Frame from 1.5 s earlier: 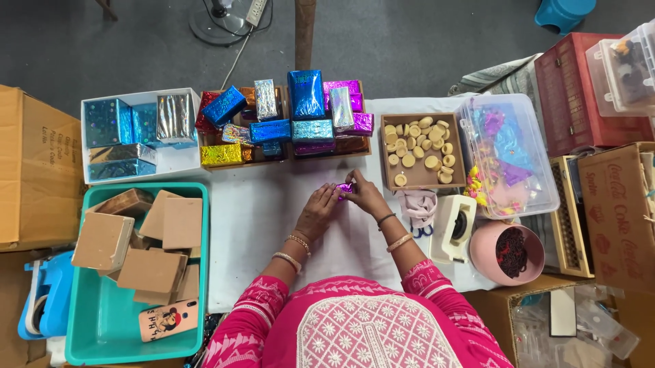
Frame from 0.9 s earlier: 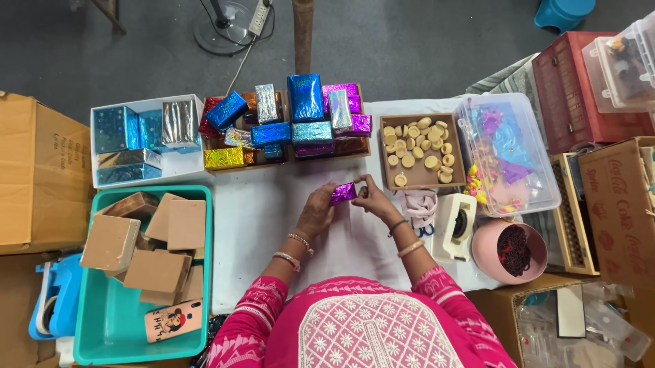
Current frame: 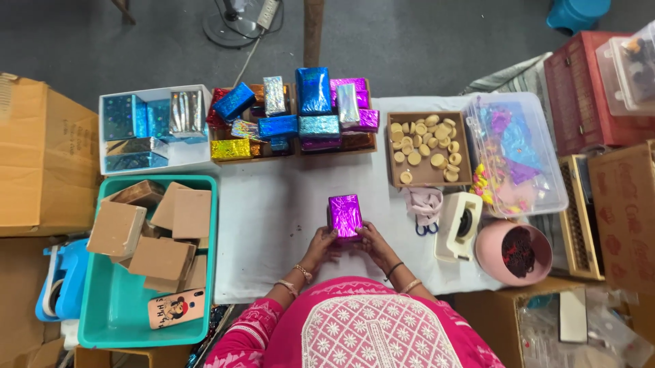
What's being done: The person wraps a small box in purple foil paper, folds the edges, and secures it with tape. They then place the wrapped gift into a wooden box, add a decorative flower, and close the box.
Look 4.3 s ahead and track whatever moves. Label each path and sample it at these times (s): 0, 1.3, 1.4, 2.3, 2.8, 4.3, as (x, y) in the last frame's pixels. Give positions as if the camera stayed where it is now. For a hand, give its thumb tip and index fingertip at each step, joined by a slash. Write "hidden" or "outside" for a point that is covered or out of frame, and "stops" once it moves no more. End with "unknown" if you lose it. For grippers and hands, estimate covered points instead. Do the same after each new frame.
purple foil-wrapped box: (345, 216) (185, 143) (169, 129) (176, 117) (168, 112) (164, 108)
left hand: (337, 232)/(332, 227) (184, 160)/(169, 156) (169, 145)/(154, 142) (169, 123)/(160, 125) (173, 138)/(149, 112) (170, 149)/(163, 140)

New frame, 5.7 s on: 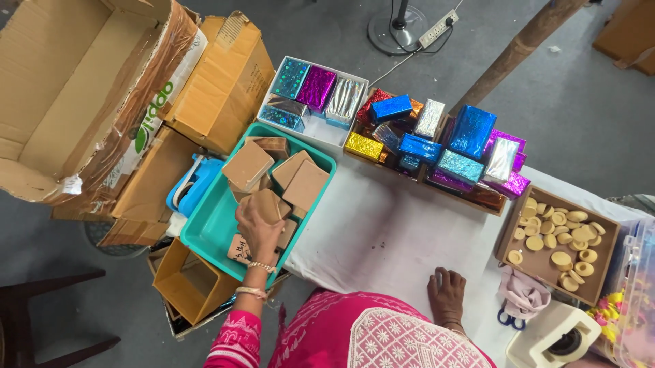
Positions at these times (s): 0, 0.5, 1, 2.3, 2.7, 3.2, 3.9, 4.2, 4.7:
small hinged wooden box: (267, 206) (328, 226) (410, 264) (423, 265) (419, 263) (417, 264) (409, 257) (418, 263) (417, 268)
pale pink cloth: (524, 293) (524, 293) (524, 293) (469, 274) (439, 251) (435, 254) (448, 260) (455, 261) (459, 276)
left hand: (282, 222)/(252, 196) (319, 239)/(309, 208) (402, 252)/(408, 249) (411, 279)/(419, 240) (407, 282)/(423, 235) (406, 284)/(421, 231) (398, 268)/(394, 235) (405, 268)/(400, 246) (400, 242)/(399, 251)
right hand: (432, 278)/(438, 268) (422, 271)/(428, 263) (401, 283)/(430, 248) (468, 273)/(466, 264) (426, 248)/(425, 246) (424, 256)/(424, 249) (434, 272)/(435, 261) (432, 275)/(438, 246) (428, 294)/(433, 265)

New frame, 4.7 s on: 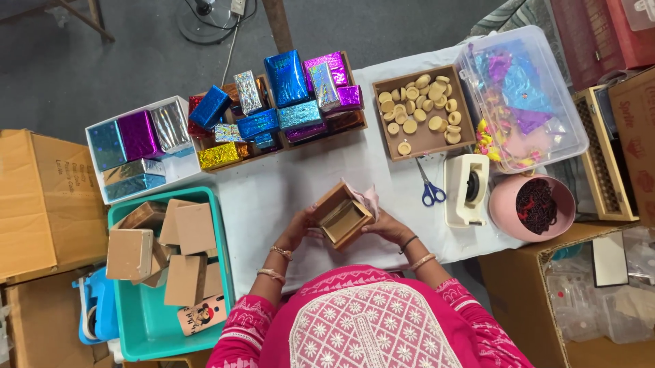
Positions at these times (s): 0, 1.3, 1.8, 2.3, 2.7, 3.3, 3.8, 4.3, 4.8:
small hinged wooden box: (342, 217) (338, 215) (342, 214) (344, 191) (336, 194) (338, 189) stops
pale pink cloth: (368, 200) (347, 222) (355, 200) (347, 220) (381, 174) (431, 161) (427, 162) (433, 158) (456, 171)
left hand: (313, 207)/(324, 212) (330, 210)/(330, 198) (331, 207)/(329, 196) (325, 190)/(323, 180) (314, 187)/(315, 180) (312, 200)/(303, 188) (311, 208)/(300, 194) (328, 217)/(333, 212) (325, 224)/(330, 220)
right hand: (361, 231)/(355, 202) (349, 222)/(341, 216) (356, 202)/(351, 192) (362, 227)/(354, 215) (400, 180)/(392, 166) (442, 164)/(441, 158) (431, 166)/(436, 151) (428, 174)/(426, 162) (463, 209)/(460, 198)

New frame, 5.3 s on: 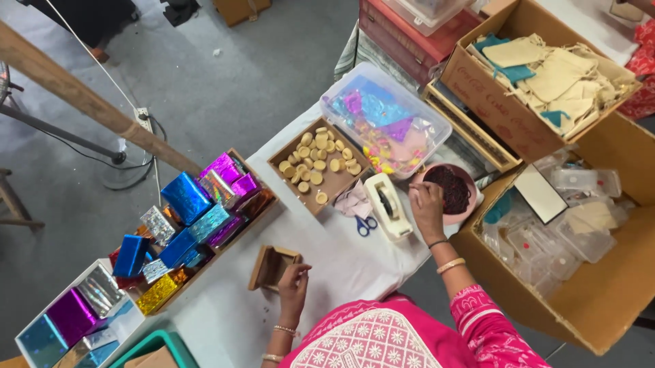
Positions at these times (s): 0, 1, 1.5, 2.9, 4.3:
clear plastic container lid: (386, 120) (393, 105) (393, 104) (392, 114) (382, 129)
yellow and pink floral drawstring pouch: hidden (376, 158) (375, 153) (367, 178) (304, 273)
left hand: (306, 272)/(308, 268) (375, 176)/(380, 170) (381, 163)/(367, 140) (344, 158)/(352, 155) (312, 281)/(294, 267)
right hand: (412, 195)/(411, 185) (420, 162)/(427, 152) (418, 167)/(426, 154) (403, 172)/(393, 170) (314, 277)/(309, 267)

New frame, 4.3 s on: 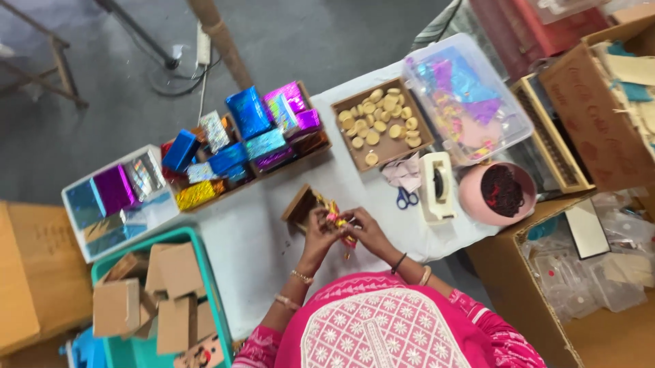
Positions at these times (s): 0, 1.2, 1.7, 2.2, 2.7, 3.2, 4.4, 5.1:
yellow and pink floral drawstring pouch: (336, 220) (329, 244) (327, 238) (332, 244) (338, 230) (332, 235) (338, 235) (323, 240)
left hand: (343, 229)/(329, 210) (319, 241)/(317, 232) (301, 237)/(295, 225) (316, 247)/(312, 227) (311, 253)/(308, 237) (313, 257)/(309, 237) (276, 356)/(276, 352) (326, 248)/(329, 234)
right hand: (344, 226)/(341, 216) (325, 253)/(326, 256) (322, 239)/(314, 233) (320, 244)/(312, 239) (337, 230)/(334, 232) (343, 225)/(338, 220) (342, 244)/(342, 242) (329, 252)/(323, 247)

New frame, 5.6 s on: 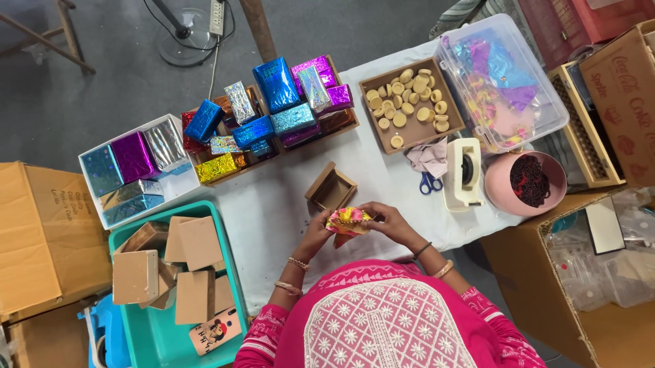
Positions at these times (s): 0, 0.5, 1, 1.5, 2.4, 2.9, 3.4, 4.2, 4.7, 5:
yellow and pink floral drawstring pouch: (348, 222) (343, 214) (344, 219) (337, 221) (342, 236) (339, 241) (335, 226) (335, 204) stops
left hand: (342, 225)/(341, 219) (313, 219)/(316, 223) (309, 225)/(310, 227) (297, 225)/(298, 230) (331, 225)/(334, 230) (330, 238)/(326, 234) (324, 218)/(321, 216) (324, 204)/(329, 202) (333, 211)/(326, 203) (339, 211)/(333, 204)
right hand: (363, 224)/(357, 210) (374, 203)/(375, 203) (367, 209)/(367, 204) (373, 209)/(374, 209) (348, 231)/(346, 225) (345, 238)/(342, 225) (341, 220)/(339, 211) (341, 199)/(337, 191) (332, 196)/(327, 191) (333, 195)/(327, 190)

